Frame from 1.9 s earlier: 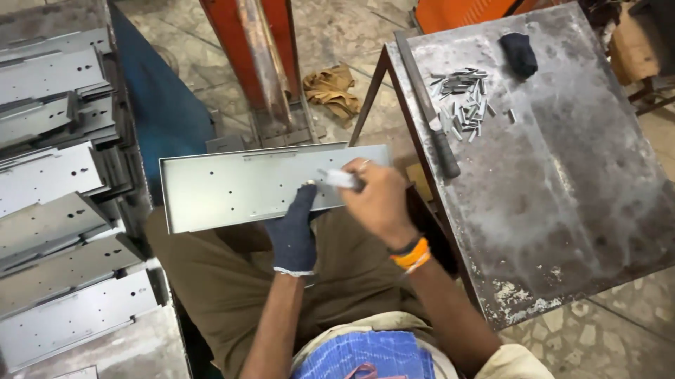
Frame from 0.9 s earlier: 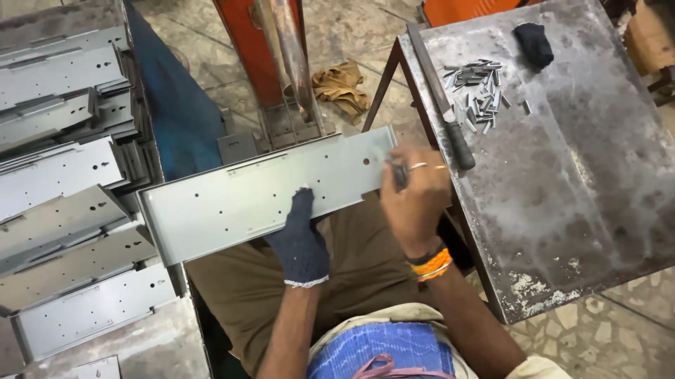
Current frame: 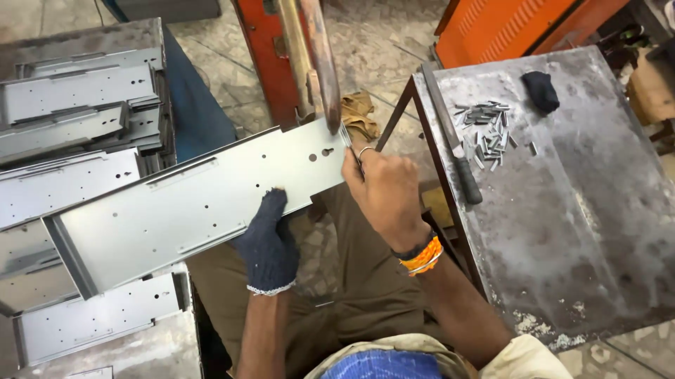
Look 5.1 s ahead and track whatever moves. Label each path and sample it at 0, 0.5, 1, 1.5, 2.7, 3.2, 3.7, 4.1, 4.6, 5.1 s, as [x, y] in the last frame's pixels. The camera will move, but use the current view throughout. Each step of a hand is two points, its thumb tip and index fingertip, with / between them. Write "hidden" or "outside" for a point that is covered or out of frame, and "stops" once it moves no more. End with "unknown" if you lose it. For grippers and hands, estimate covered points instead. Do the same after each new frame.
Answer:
perforated grey metal panel: [206, 205] [203, 196] [192, 171] [211, 183] [104, 372] stops
perforated grey metal panel: [100, 318] [100, 318] [100, 318] [100, 318] [100, 318] [101, 322] [55, 330] [167, 253] [288, 181] [302, 186]
flat metal strip tool: [352, 154] [349, 158] [349, 147] hidden [237, 285] [239, 274] [245, 250] [313, 197] [491, 174] [495, 151]
left hand: [277, 218]/[282, 196] [276, 219]/[281, 195] [270, 195]/[271, 168] [281, 198]/[281, 177] [146, 340]/[151, 337] [131, 323]/[127, 344] [94, 334]/[90, 331] [188, 256]/[191, 246] [301, 194]/[305, 184] [329, 209]/[328, 194]
right hand: [345, 153]/[358, 165] [339, 157]/[354, 169] [341, 150]/[357, 156] [349, 164]/[353, 157] [245, 292]/[267, 285] [248, 282]/[266, 277] [256, 258]/[266, 258] [320, 203]/[316, 197] [484, 173]/[495, 184] [490, 150]/[506, 160]

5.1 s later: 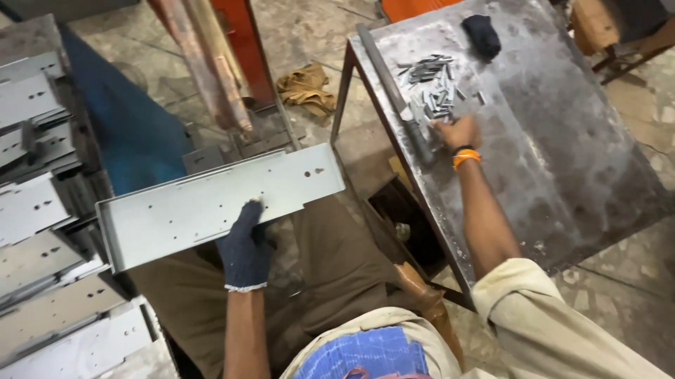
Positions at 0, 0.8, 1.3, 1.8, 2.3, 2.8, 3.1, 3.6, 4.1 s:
perforated grey metal panel: [221, 206] [226, 212] [206, 223] [169, 241] [98, 271] [53, 251] [50, 256] [32, 228] [49, 239]
flat metal strip tool: [437, 124] [287, 207] [244, 218] [246, 199] [247, 180] [248, 161] [251, 169] [254, 160] hidden
left hand: [263, 222]/[260, 206] [266, 224]/[269, 202] [251, 227]/[253, 215] [240, 247]/[240, 221] [234, 240]/[235, 218] [207, 226]/[201, 199] [205, 229]/[201, 202] [196, 205]/[189, 175] [205, 210]/[199, 186]
right hand: [432, 124]/[449, 132] [287, 214]/[288, 201] [251, 218]/[245, 211] [309, 175]/[328, 156] [268, 178]/[272, 160] [238, 163]/[255, 170] [237, 167]/[261, 177] [243, 161]/[258, 160] [248, 172]/[261, 171]

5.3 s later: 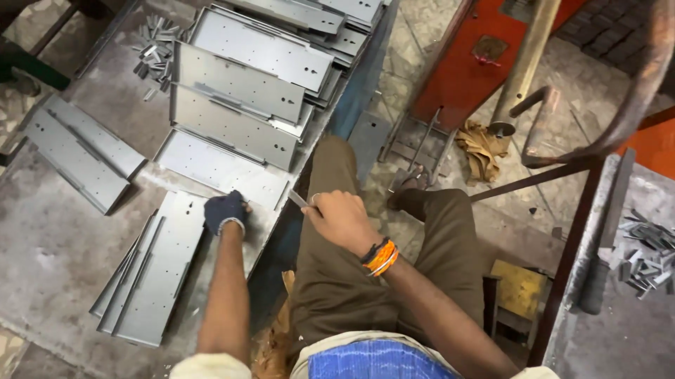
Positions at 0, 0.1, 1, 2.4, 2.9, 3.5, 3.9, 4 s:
perforated grey metal panel: [223, 168] [223, 168] [375, 158] [478, 188] [508, 195] [515, 209] [510, 201] [507, 198]
flat metal strip tool: [298, 200] [299, 199] [520, 224] [627, 277] [616, 269] [627, 282] [575, 236] [558, 226]
left hand: [238, 194]/[242, 201] [230, 194]/[227, 202] [369, 191]/[386, 176] [476, 208]/[483, 203] [490, 223]/[520, 215] [515, 227]/[518, 220] [513, 229]/[525, 219] [526, 220]/[521, 206]
right hand: [305, 208]/[316, 213] [307, 208]/[317, 212] [516, 230]/[512, 226] [608, 273]/[627, 284] [613, 278]/[623, 282] [627, 291]/[630, 293] [578, 237]/[588, 233] [554, 234]/[565, 228]

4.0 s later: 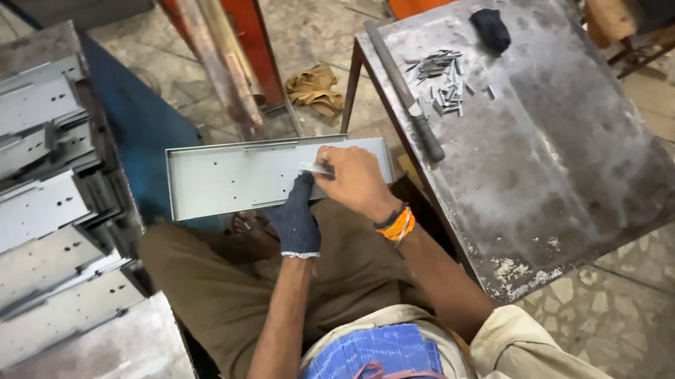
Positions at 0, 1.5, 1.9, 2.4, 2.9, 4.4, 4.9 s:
perforated grey metal panel: [276, 177] [205, 234] [171, 237] [121, 240] [110, 238] [81, 333] outside
flat metal strip tool: [315, 168] hidden [303, 171] [284, 178] [267, 158] [202, 230] [165, 331]
left hand: [304, 179]/[295, 170] [241, 229]/[229, 217] [228, 248]/[213, 225] [218, 244]/[203, 221] [204, 242]/[194, 216] [166, 312]/[146, 295] outside
right hand: [318, 177]/[321, 165] [327, 175]/[336, 162] [300, 175]/[302, 162] [273, 170]/[275, 148] [253, 161]/[264, 155] [186, 231]/[202, 220] [179, 337]/[194, 326]

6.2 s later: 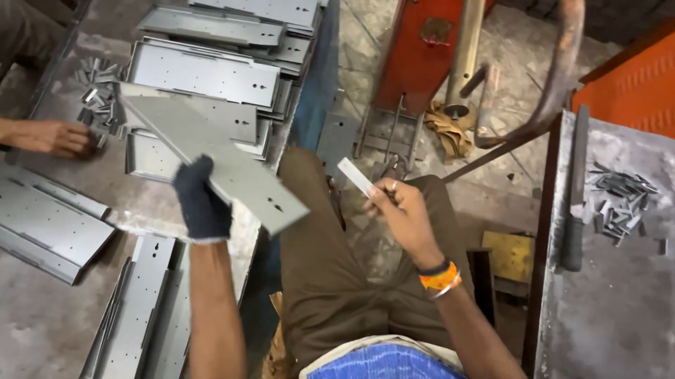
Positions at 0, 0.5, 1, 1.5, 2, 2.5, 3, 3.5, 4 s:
perforated grey metal panel: [211, 158] [399, 169] [388, 188] [447, 198] [463, 206] [466, 210] [483, 208] [464, 207] [445, 202]
flat metal strip tool: [356, 177] [395, 174] [456, 204] [624, 241] [601, 227] [615, 272] [544, 229] [507, 222] [535, 240]
left hand: [204, 167]/[206, 161] [367, 201]/[375, 180] [364, 172]/[368, 168] [416, 203]/[419, 197] [425, 206]/[426, 197] [429, 210]/[431, 201] [474, 225]/[465, 202] [456, 223]/[449, 209] [436, 224]/[445, 210]
right hand: [373, 192]/[368, 199] [408, 191]/[402, 200] [476, 223]/[465, 214] [605, 244]/[610, 243] [594, 230]/[607, 234] [615, 266]/[615, 275] [529, 227]/[536, 228] [516, 225]/[516, 223] [526, 235]/[541, 231]

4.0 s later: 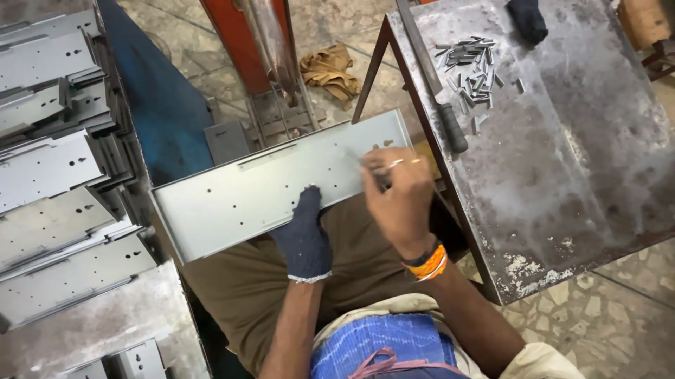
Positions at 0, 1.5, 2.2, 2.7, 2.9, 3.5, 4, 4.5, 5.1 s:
perforated grey metal panel: [281, 186] [54, 177] [64, 159] [60, 164] [54, 170] outside outside stops
perforated grey metal panel: [74, 280] [74, 280] [74, 280] [74, 280] [74, 280] [74, 280] [74, 280] [100, 275] [59, 270]
flat metal strip tool: [371, 171] [306, 125] [310, 113] [309, 130] [279, 173] [206, 274] [191, 283] [189, 268] [202, 226]
left hand: [310, 200]/[307, 184] [242, 203]/[235, 178] [237, 178]/[231, 153] [231, 173]/[229, 155] [233, 174]/[232, 155] [176, 348]/[178, 335] [161, 367]/[167, 360] [70, 262]/[85, 271] [36, 280]/[43, 281]
right hand: [364, 169]/[369, 161] [296, 125]/[309, 130] [295, 116]/[314, 114] [301, 135]/[305, 123] [306, 128]/[310, 124] [222, 281]/[239, 274] [207, 287]/[219, 279] [204, 274]/[213, 271] [215, 234]/[220, 234]

